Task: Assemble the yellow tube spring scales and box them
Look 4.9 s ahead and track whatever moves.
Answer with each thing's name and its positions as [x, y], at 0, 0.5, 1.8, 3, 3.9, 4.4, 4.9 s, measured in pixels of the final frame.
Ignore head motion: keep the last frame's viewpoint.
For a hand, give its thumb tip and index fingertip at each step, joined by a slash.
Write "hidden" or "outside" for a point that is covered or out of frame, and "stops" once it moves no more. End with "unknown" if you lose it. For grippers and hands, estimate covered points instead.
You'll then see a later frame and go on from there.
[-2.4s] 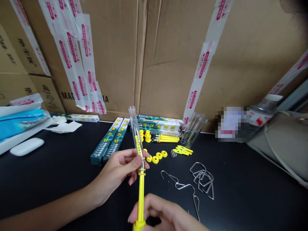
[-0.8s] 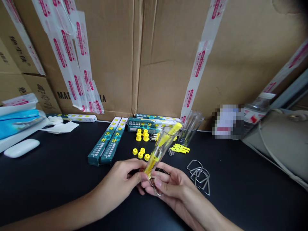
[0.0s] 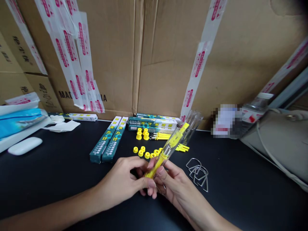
clear spring scale tube: [167, 151] [166, 154] [164, 160] [149, 177] [144, 176] [138, 173] [136, 165]
yellow spring rod with hook: [156, 167] [156, 170] [155, 172] [131, 176] [131, 174] [126, 172] [125, 168]
left hand: [157, 182]/[156, 175] [157, 191]/[153, 182] [157, 186]/[158, 185] [137, 162]/[149, 177] [149, 176]/[150, 175] [144, 172]/[145, 173] [141, 162]/[144, 164]
right hand: [155, 166]/[148, 170] [154, 168]/[148, 173] [171, 148]/[167, 135] [151, 194]/[169, 179] [151, 189]/[159, 174] [172, 169]/[160, 151] [169, 157]/[160, 156]

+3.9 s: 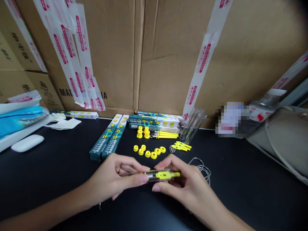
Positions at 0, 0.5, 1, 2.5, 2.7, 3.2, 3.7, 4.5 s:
clear spring scale tube: [143, 176] [137, 172] [135, 165] [131, 155] [132, 153] [132, 157] [137, 164] [139, 166]
yellow spring rod with hook: [130, 174] [125, 172] [124, 168] [122, 161] [123, 161] [123, 164] [127, 168] [128, 169]
yellow flanged tube plug: [147, 135] [147, 135] [147, 135] [147, 135] [147, 135] [147, 135] [146, 134] [172, 154]
left hand: [149, 177]/[149, 174] [143, 172]/[144, 172] [141, 162]/[144, 164] [132, 152]/[136, 149] [131, 151]/[135, 148] [132, 153]/[138, 151] [137, 160]/[142, 158] [142, 165]/[145, 161]
right hand: [150, 190]/[158, 175] [173, 169]/[160, 151] [170, 157]/[160, 156] [154, 159]/[152, 152] [156, 145]/[155, 139] [149, 134]/[150, 137] [146, 133]/[150, 133] [173, 157]/[169, 149]

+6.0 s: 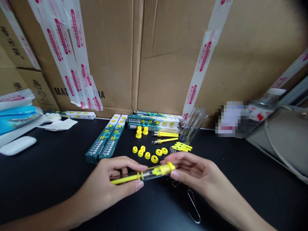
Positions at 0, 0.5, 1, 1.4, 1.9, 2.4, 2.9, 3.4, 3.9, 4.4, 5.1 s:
clear spring scale tube: [141, 175] [140, 176] [140, 177] [139, 173] [136, 165] [137, 166] [137, 166] [139, 170] stops
yellow spring rod with hook: [125, 180] [125, 181] [126, 180] [127, 176] [125, 168] [126, 170] [126, 171] [126, 175] stops
yellow flanged tube plug: [167, 168] [165, 169] [164, 173] [165, 167] [162, 154] [162, 154] [162, 156] [164, 161] [165, 164] stops
small yellow screw cap: [147, 155] [147, 155] [147, 155] [147, 155] [147, 155] [157, 155] [168, 155] [172, 158] [172, 163] stops
left hand: [143, 183]/[145, 172] [143, 182]/[144, 173] [145, 183]/[145, 173] [145, 178]/[145, 169] [144, 166]/[143, 160] [143, 167]/[143, 161] [144, 169]/[143, 163] [144, 175]/[144, 166] stops
right hand: [168, 172]/[166, 162] [166, 174]/[165, 161] [164, 178]/[164, 168] [167, 173]/[167, 159] [171, 159]/[168, 151] [155, 169]/[151, 165] [171, 155]/[164, 149] [172, 160]/[169, 152] [174, 159]/[169, 161] [173, 157]/[172, 169] [172, 159]/[168, 164]

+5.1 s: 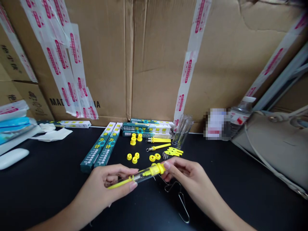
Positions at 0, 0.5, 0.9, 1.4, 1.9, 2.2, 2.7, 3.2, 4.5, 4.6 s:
clear spring scale tube: [133, 178] [133, 179] [133, 176] [133, 179] [134, 181] [132, 179] [133, 177] [134, 179] [136, 183] [133, 186]
yellow spring rod with hook: [120, 184] [120, 184] [120, 181] [120, 184] [120, 186] [120, 184] [122, 181] [122, 183] [123, 192] [121, 194]
left hand: [137, 182]/[137, 173] [137, 182]/[138, 175] [137, 181]/[137, 174] [138, 182]/[137, 174] [138, 185]/[138, 176] [137, 183]/[137, 175] [138, 181]/[137, 172] [140, 184]/[139, 174] [123, 171]/[141, 171] [122, 168]/[142, 173]
right hand: [162, 163]/[160, 169] [162, 164]/[161, 170] [164, 167]/[162, 158] [165, 168]/[161, 162] [164, 166]/[169, 182] [164, 168]/[161, 163] [165, 166]/[160, 165] [163, 171]/[160, 166] [165, 164]/[163, 153] [164, 165]/[162, 154]

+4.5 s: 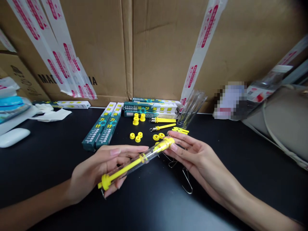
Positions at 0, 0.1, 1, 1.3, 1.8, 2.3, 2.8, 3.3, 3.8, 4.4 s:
clear spring scale tube: [139, 161] [136, 163] [153, 154] [156, 157] [157, 160] [155, 162] stops
yellow spring rod with hook: [125, 169] [123, 171] [142, 164] [146, 169] [147, 174] stops
yellow flanged tube plug: [165, 144] [163, 145] [173, 133] [175, 134] stops
small yellow screw cap: [171, 141] [169, 143] [178, 129] [179, 130] [181, 129] [179, 130] stops
left hand: [123, 149]/[144, 149] [123, 146]/[145, 151] [140, 213]/[150, 158] [141, 212]/[153, 165] [145, 215]/[157, 170] [140, 213]/[158, 181] [141, 215]/[159, 182] [141, 216]/[158, 183] stops
right hand: [170, 143]/[168, 132] [170, 144]/[166, 133] [179, 131]/[174, 125] [181, 130]/[173, 124] [180, 133]/[173, 120] [177, 136]/[173, 133] [176, 137]/[176, 137] [176, 137]/[171, 133] [176, 137]/[170, 130] [176, 136]/[169, 127]

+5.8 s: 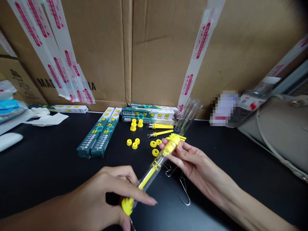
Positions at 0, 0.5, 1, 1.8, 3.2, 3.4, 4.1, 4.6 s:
clear spring scale tube: [152, 171] [153, 172] [151, 170] [144, 164] [118, 177] stops
yellow spring rod with hook: [144, 182] [145, 183] [143, 181] [130, 173] [78, 179] [77, 179] [76, 179] [75, 180]
yellow flanged tube plug: [172, 144] [174, 145] [173, 143] [170, 146] [141, 175] stops
small yellow screw cap: [176, 139] [178, 140] [177, 138] [177, 142] [150, 175] [149, 173] stops
metal wire loop handle: hidden hidden hidden hidden hidden [190, 157] [191, 154] [154, 175]
left hand: [132, 230]/[155, 202] [134, 230]/[155, 205] [136, 226]/[158, 198] [133, 178]/[142, 157] [137, 179]/[143, 172] [135, 178]/[144, 168] [136, 177]/[145, 168] [138, 176]/[142, 168]
right hand: [173, 144]/[169, 141] [175, 143]/[169, 141] [179, 140]/[168, 134] [175, 145]/[170, 137] [162, 169]/[158, 154] [186, 146]/[182, 148] [187, 142]/[189, 150] [154, 166]/[149, 170]

